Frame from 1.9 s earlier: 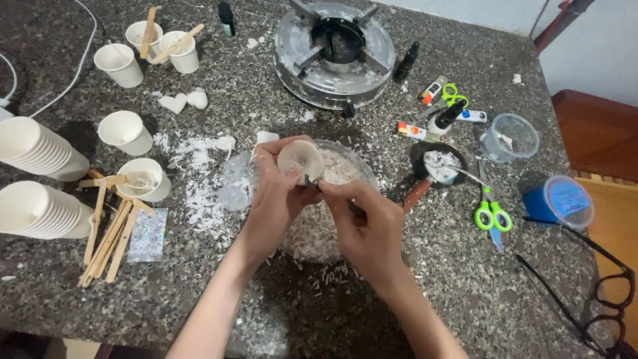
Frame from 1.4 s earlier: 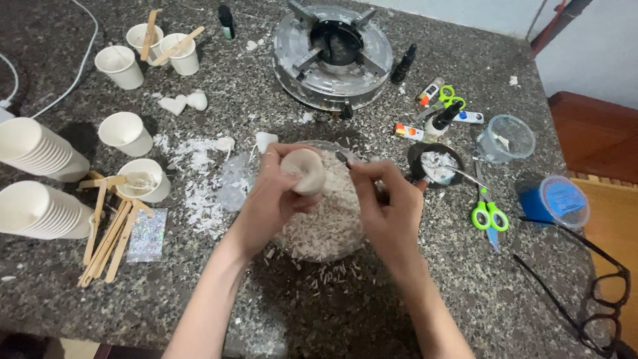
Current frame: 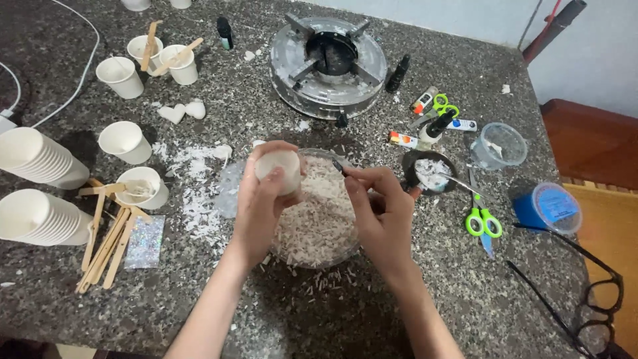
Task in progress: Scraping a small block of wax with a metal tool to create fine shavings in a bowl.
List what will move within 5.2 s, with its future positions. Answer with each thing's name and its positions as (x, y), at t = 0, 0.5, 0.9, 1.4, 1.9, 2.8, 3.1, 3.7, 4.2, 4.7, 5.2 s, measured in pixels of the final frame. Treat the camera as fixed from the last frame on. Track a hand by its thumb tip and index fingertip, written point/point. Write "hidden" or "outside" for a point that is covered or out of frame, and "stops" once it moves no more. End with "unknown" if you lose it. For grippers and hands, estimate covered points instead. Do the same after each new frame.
round white wax block: (279, 172) (279, 184) (287, 188) (289, 187) (288, 190) (282, 184) (283, 183) (308, 181) (308, 159) (293, 170) (290, 174)
small metal scraper blade: (339, 167) (302, 197) (298, 205) (304, 207) (306, 209) (305, 195) (298, 205) (328, 181) (338, 167) (310, 187) (308, 190)
left hand: (280, 168)/(295, 149) (256, 177)/(277, 157) (263, 183)/(284, 166) (263, 179)/(283, 167) (259, 180)/(280, 168) (263, 175)/(284, 165) (259, 172)/(279, 163) (308, 181)/(302, 169) (303, 166)/(311, 139) (275, 159)/(287, 148) (274, 162)/(290, 159)
right hand: (350, 181)/(345, 174) (316, 205)/(311, 188) (311, 210)/(306, 181) (317, 209)/(309, 181) (320, 217)/(311, 187) (318, 206)/(303, 191) (313, 213)/(301, 183) (337, 191)/(323, 169) (353, 181)/(338, 163) (327, 196)/(315, 190) (323, 199)/(317, 196)

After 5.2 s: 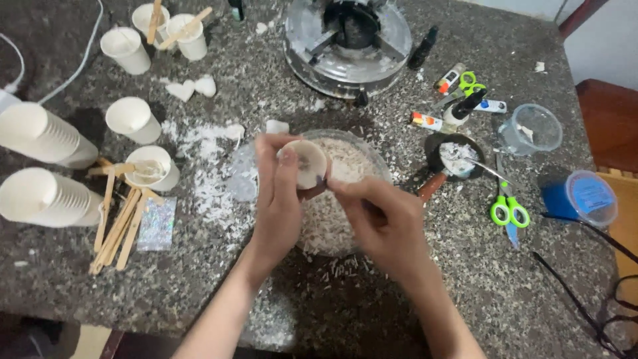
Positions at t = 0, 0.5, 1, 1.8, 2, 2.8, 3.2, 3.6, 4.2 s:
round white wax block: (304, 164) (311, 165) (313, 170) (312, 171) (310, 170) (309, 172) (309, 173) (306, 174) (310, 179)
small metal scraper blade: (323, 182) (335, 171) (343, 166) (332, 179) (334, 179) (320, 191) (325, 184) (321, 190) (344, 162)
left hand: (286, 151)/(304, 146) (288, 150)/(306, 151) (294, 151)/(308, 153) (293, 154)/(306, 156) (289, 153)/(305, 153) (292, 154)/(305, 154) (296, 156)/(304, 159) (290, 156)/(303, 158) (291, 157)/(310, 159)
right hand: (339, 192)/(332, 189) (351, 182)/(342, 178) (358, 178)/(346, 180) (349, 187)/(338, 186) (347, 191)/(338, 192) (341, 196)/(329, 199) (346, 192)/(333, 192) (342, 199)/(330, 200) (360, 181)/(348, 174)

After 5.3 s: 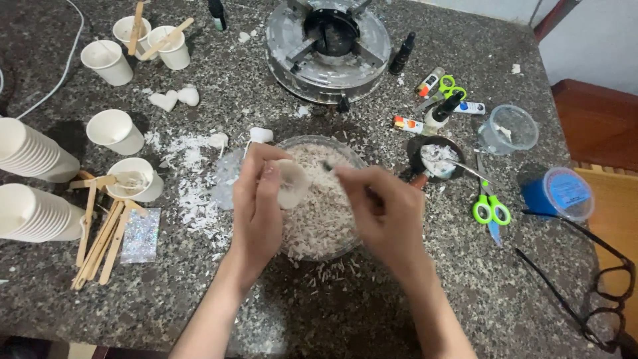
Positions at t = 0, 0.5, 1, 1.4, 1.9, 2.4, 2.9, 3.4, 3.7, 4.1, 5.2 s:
round white wax block: (289, 183) (288, 184) (300, 187) (291, 182) (292, 185) (282, 180) (284, 186) (285, 187) (286, 179) (283, 180) (280, 166)
small metal scraper blade: (328, 167) (297, 199) (327, 173) (297, 200) (303, 190) (296, 202) (293, 195) (320, 179) (295, 200) (291, 203) (339, 164)
left hand: (272, 166)/(294, 167) (266, 169)/(295, 165) (280, 173)/(308, 177) (273, 180)/(297, 169) (272, 173)/(301, 173) (250, 165)/(288, 158) (253, 172)/(290, 162) (258, 167)/(295, 170) (258, 172)/(285, 157) (259, 176)/(280, 156) (297, 162)/(293, 144)
right hand: (343, 183)/(330, 179) (319, 203)/(308, 201) (342, 186)/(332, 187) (319, 201)/(308, 203) (323, 196)/(316, 197) (314, 205)/(305, 207) (313, 201)/(307, 202) (335, 190)/(329, 189) (317, 207)/(308, 207) (311, 209)/(303, 209) (356, 177)/(339, 169)

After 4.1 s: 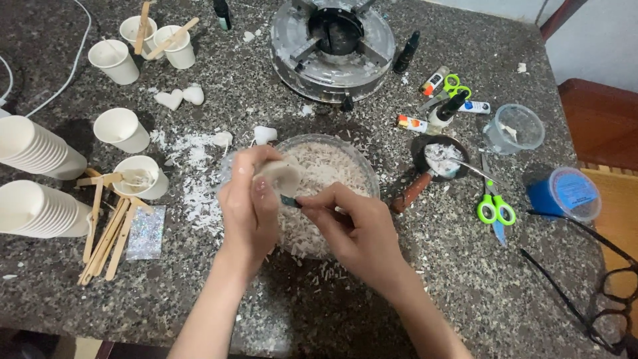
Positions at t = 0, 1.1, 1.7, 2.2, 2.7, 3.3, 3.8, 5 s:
round white wax block: (282, 178) (279, 164) (291, 144) (261, 144) (289, 171) (296, 179) (293, 175) (293, 174)
small metal scraper blade: (290, 201) (338, 162) (360, 145) (352, 153) (306, 193) (313, 180) (298, 201) (314, 178)
left hand: (258, 174)/(280, 154) (296, 160)/(292, 142) (300, 144)/(307, 125) (251, 142)/(260, 127) (266, 145)/(278, 148) (275, 157)/(291, 159) (266, 151)/(287, 154) (267, 148)/(290, 153)
right hand: (310, 207)/(302, 207) (355, 175)/(338, 168) (365, 153)/(353, 144) (357, 171)/(353, 152) (319, 196)/(314, 164) (325, 190)/(314, 171) (311, 206)/(308, 168) (327, 188)/(314, 173)

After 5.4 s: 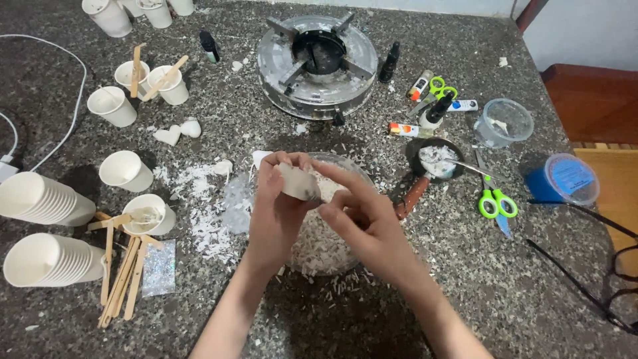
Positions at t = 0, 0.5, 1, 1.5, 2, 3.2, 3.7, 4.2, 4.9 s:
round white wax block: (297, 182) (299, 186) (300, 186) (302, 187) (302, 187) (297, 184) (303, 188) stops
small metal scraper blade: (315, 202) (306, 207) (308, 208) (311, 202) (311, 200) (306, 208) (315, 192) (322, 189) (309, 206)
left hand: (277, 166)/(289, 164) (283, 169)/(293, 165) (283, 171)/(294, 167) (284, 173)/(297, 170) (287, 174)/(298, 170) (277, 167)/(293, 167) (282, 171)/(297, 171) stops
right hand: (323, 207)/(313, 164) (317, 214)/(308, 171) (318, 216)/(310, 182) (321, 210)/(316, 188) (322, 207)/(318, 191) (318, 214)/(314, 185) (325, 200)/(318, 188) stops

